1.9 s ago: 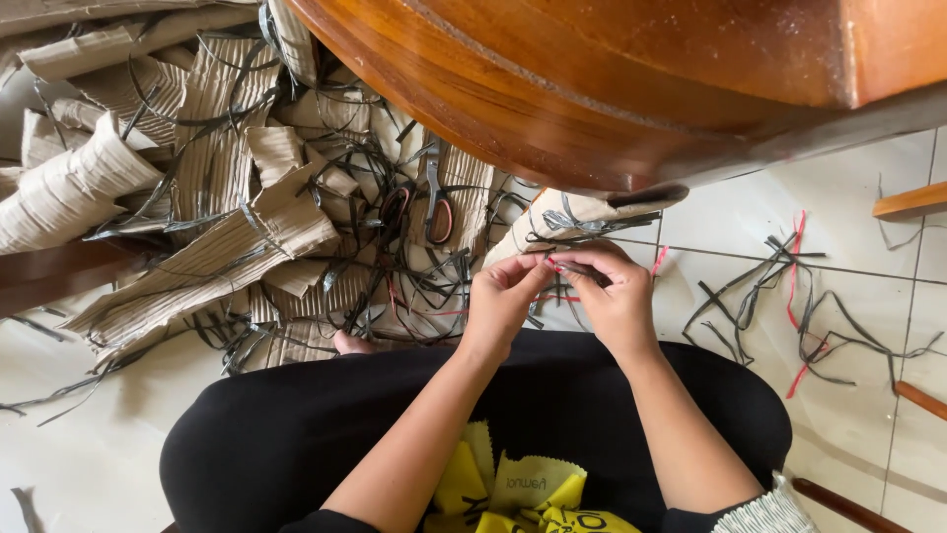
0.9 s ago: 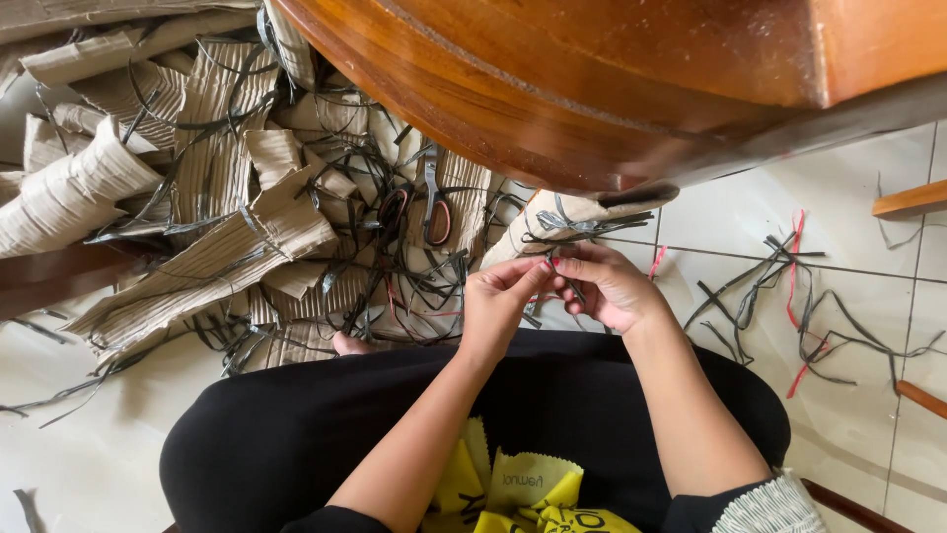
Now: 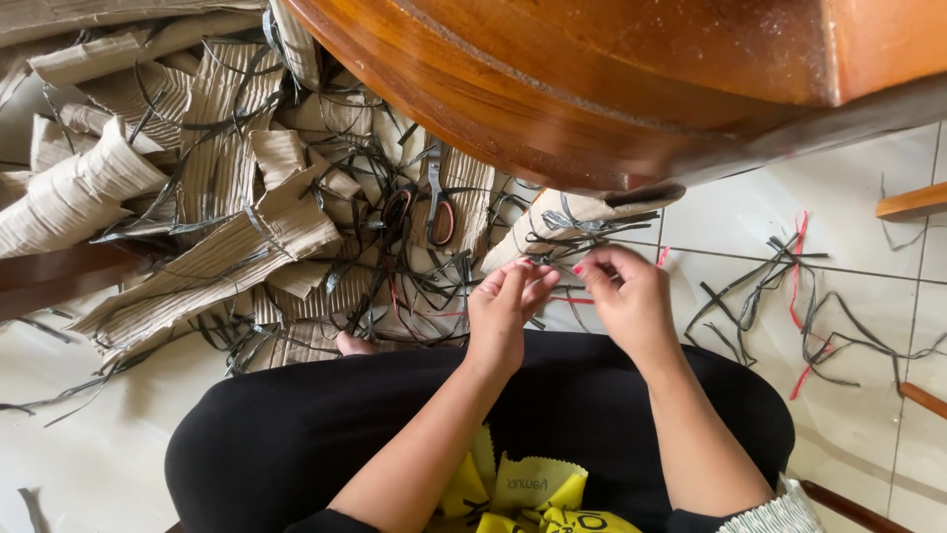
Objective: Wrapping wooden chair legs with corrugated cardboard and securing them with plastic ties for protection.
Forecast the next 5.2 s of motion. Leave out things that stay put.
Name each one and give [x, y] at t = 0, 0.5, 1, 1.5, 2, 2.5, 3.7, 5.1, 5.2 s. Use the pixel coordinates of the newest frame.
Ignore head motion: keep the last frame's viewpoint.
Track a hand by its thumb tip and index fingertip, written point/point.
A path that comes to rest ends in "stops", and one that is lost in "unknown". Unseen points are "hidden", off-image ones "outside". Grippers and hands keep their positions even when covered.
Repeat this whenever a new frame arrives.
dark plastic tie: [555, 258] [553, 252] [575, 252] stops
dark plastic tie: hidden hidden [499, 323] [503, 333] [518, 309] [545, 297] [512, 262] [524, 254] [534, 259]
left hand: [525, 264]/[533, 259] [515, 268]/[523, 259] [508, 364]/[503, 371] [491, 331]/[475, 295] [488, 339]/[496, 345] [503, 297]/[503, 299] [480, 258]/[486, 248] [529, 284]/[524, 285] [529, 272]/[530, 280]
right hand: [584, 267]/[583, 266] [585, 243]/[588, 244] [503, 320]/[519, 315] [531, 335]/[531, 339] [543, 294]/[536, 285] [560, 314]/[573, 321] [552, 248]/[557, 248] [523, 251]/[539, 248] [547, 262]/[547, 268]

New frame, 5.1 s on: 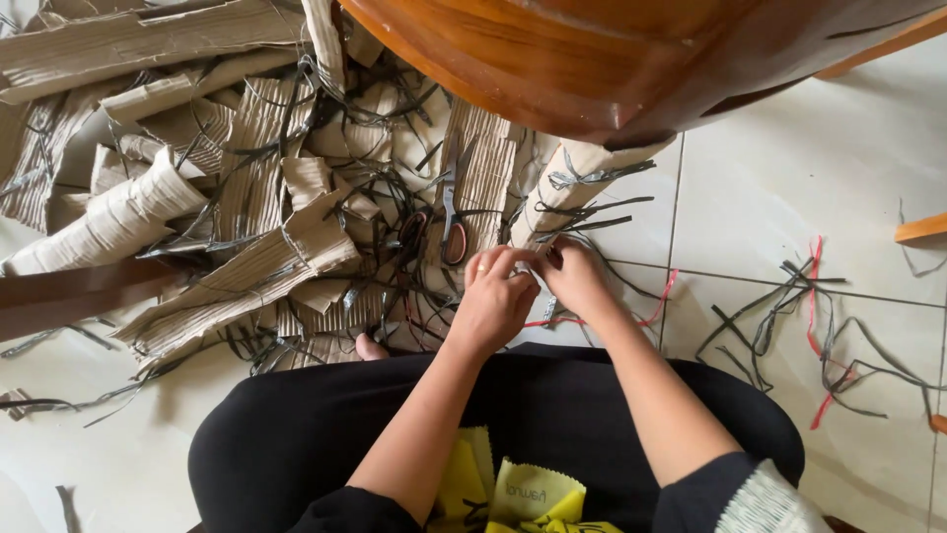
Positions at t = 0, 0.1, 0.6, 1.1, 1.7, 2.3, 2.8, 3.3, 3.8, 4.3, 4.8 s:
dark plastic tie: [533, 264] [542, 268] [539, 290] [540, 275] [528, 262] [525, 268] [534, 277] [536, 257] [551, 254] [549, 270] [535, 278]
left hand: [536, 289]/[532, 291] [536, 277]/[537, 284] [539, 281]/[549, 271] [538, 279]/[540, 281] [523, 265]/[519, 256] [518, 267]/[506, 236] [526, 274]/[520, 271] [508, 259]/[520, 266] [541, 258]/[538, 258] stops
right hand: [531, 262]/[547, 260] [555, 273]/[555, 279] [550, 303]/[542, 309] [545, 282]/[541, 264] [544, 270]/[538, 270] [557, 277]/[538, 276] [545, 280]/[535, 278] [561, 241]/[556, 245] [570, 243]/[562, 247] [562, 286]/[554, 276] [531, 286]/[531, 283]

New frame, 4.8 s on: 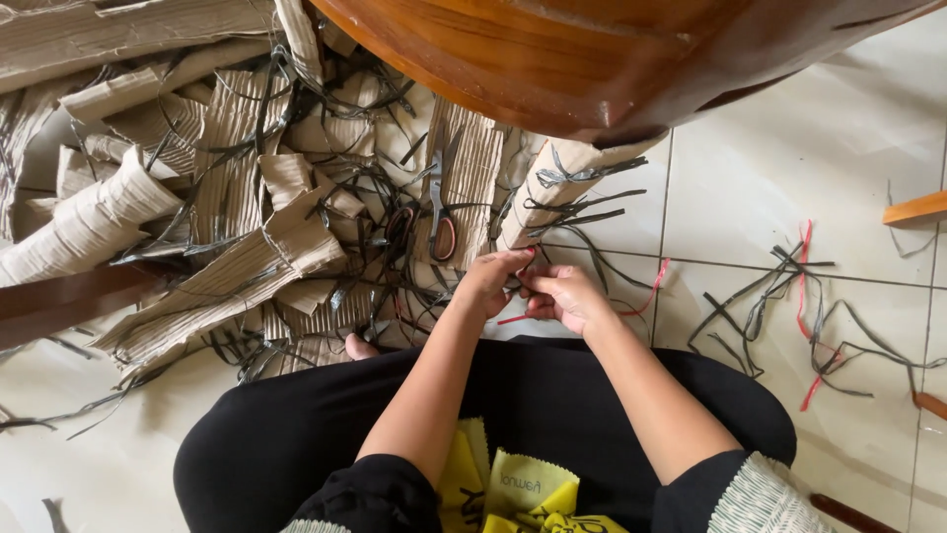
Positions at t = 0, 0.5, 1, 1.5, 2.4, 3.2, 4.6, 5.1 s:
dark plastic tie: [527, 269] [534, 260] [537, 260] [543, 265] [546, 268] [551, 256] [524, 253] [525, 256]
right hand: [524, 279]/[523, 275] [521, 267]/[529, 269] [542, 267]/[548, 259] [556, 266]/[551, 262] [546, 294]/[552, 263] [547, 263]/[547, 246] [538, 250]/[534, 242] [532, 254]/[541, 244]

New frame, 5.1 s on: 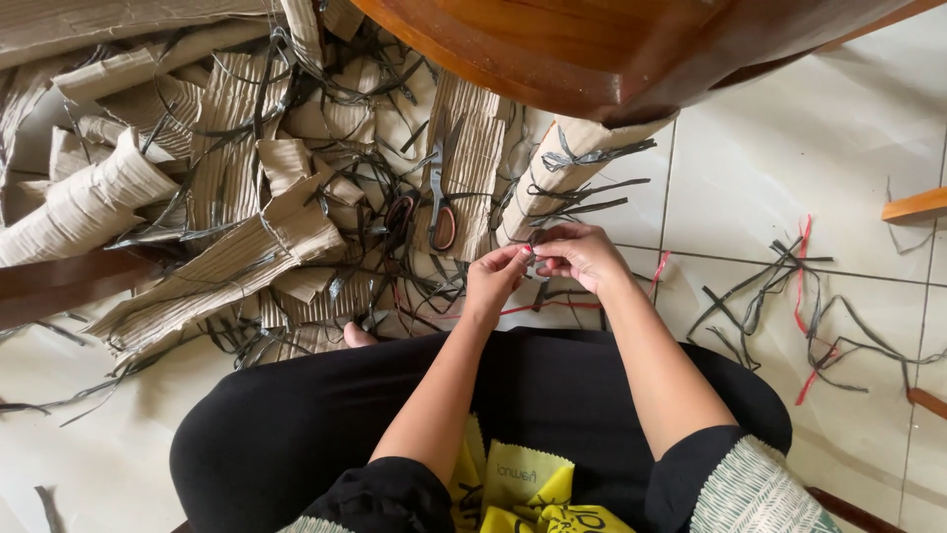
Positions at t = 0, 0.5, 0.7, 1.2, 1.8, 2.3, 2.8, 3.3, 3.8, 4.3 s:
round wooden chair: [614, 44] [614, 44] [614, 44] [614, 44] [614, 44] [614, 44] [614, 44] [614, 44] [614, 44] outside
dark plastic tie: [530, 252] [527, 246] [529, 249] [531, 246] [512, 240] [512, 240] [512, 240] [512, 240] hidden hidden
dark plastic tie: hidden hidden hidden hidden hidden [440, 276] [425, 253] [486, 278] [434, 238] [445, 246]
left hand: [530, 252]/[528, 249] [525, 248]/[528, 254] [527, 250]/[530, 256] [516, 250]/[521, 257] [531, 292]/[506, 286] [530, 414]/[515, 369] [534, 396]/[518, 369] [555, 313]/[541, 238] [453, 244]/[472, 247] [460, 254]/[478, 257]
right hand: [534, 249]/[543, 240] [534, 294]/[542, 250] [540, 261]/[542, 253] [551, 247]/[551, 249] [545, 270]/[564, 286] [446, 283]/[441, 267] [458, 260]/[453, 250] [554, 313]/[549, 312] [518, 237]/[595, 183] [555, 237]/[569, 213]

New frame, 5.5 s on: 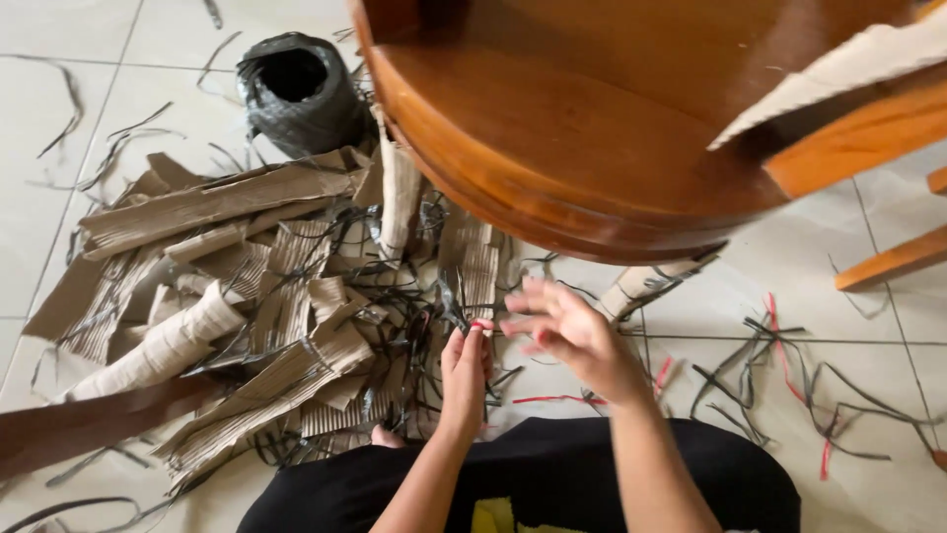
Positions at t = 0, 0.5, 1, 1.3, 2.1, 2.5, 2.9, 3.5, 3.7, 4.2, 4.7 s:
round wooden chair: [636, 104] [627, 88] [688, 56] [684, 79] [762, 108] [769, 112] [783, 119] [800, 105] [821, 110] [836, 96] [759, 124]
dark plastic tie: [456, 314] [459, 314] [398, 243] [432, 233] [494, 319] [506, 331] [502, 341] [510, 368] [531, 381] [510, 344] [527, 343]
corrugated cardboard sleeve: [398, 190] [398, 190] [433, 206] [460, 219] [573, 280] [583, 288] [586, 303] [616, 293] [647, 316] [625, 320] [622, 314]
left hand: [477, 325]/[492, 328] [479, 317]/[491, 313] [473, 277]/[401, 230] [484, 261]/[446, 206] [554, 328]/[540, 272] [552, 328]/[544, 276] [558, 335]/[544, 277] [570, 343]/[562, 308] [592, 355]/[588, 322] [551, 335]/[552, 298] [570, 345]/[569, 306]
right hand: [539, 334]/[528, 280] [504, 202]/[474, 236] [616, 201]/[596, 180] [626, 226]/[612, 202] [785, 289]/[761, 256] [787, 300]/[765, 262] [547, 333]/[600, 285] [568, 299]/[598, 270] [588, 313]/[601, 305] [592, 318]/[640, 318] [610, 327]/[647, 325]

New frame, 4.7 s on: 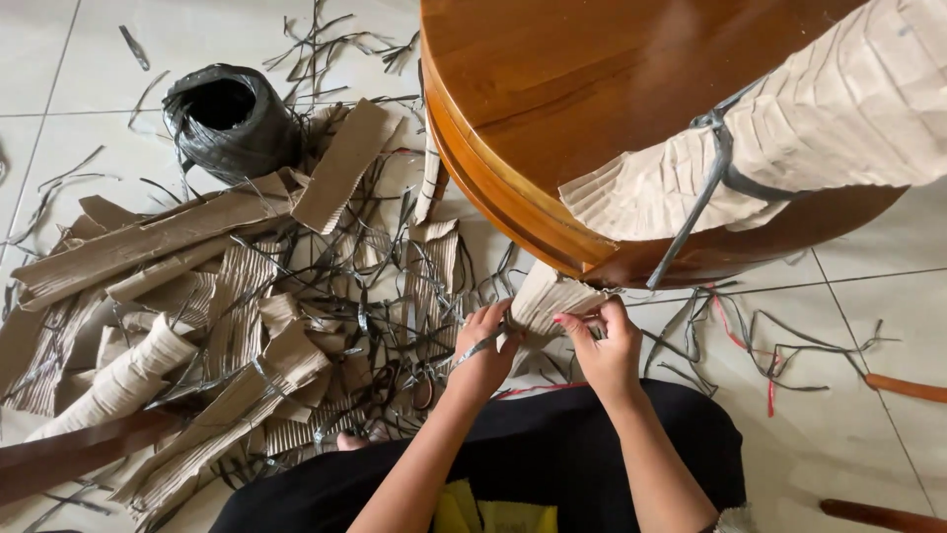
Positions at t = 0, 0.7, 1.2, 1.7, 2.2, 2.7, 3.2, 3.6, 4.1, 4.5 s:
dark plastic tie: [482, 342] [462, 323] [480, 335] [628, 295] [570, 281] [580, 286] [579, 297] [577, 306] [515, 291] [565, 322]
corrugated cardboard sleeve: [547, 303] [524, 293] stops
left hand: [521, 337]/[515, 301] [503, 350]/[517, 313] [497, 354]/[520, 332] [483, 362]/[465, 326] [525, 278]/[520, 246] [533, 282]/[539, 274] [570, 316]/[579, 317] [572, 320]/[587, 325] [497, 314]/[499, 326] [565, 376]/[581, 379]
right hand: [550, 315]/[582, 308] [562, 376]/[583, 375] [519, 379]/[511, 363] [657, 319]/[656, 309] [600, 291]/[596, 313] [611, 317]/[629, 305] [599, 316]/[599, 314] [578, 318]/[580, 313] [560, 292]/[549, 278] [539, 299]/[571, 288]

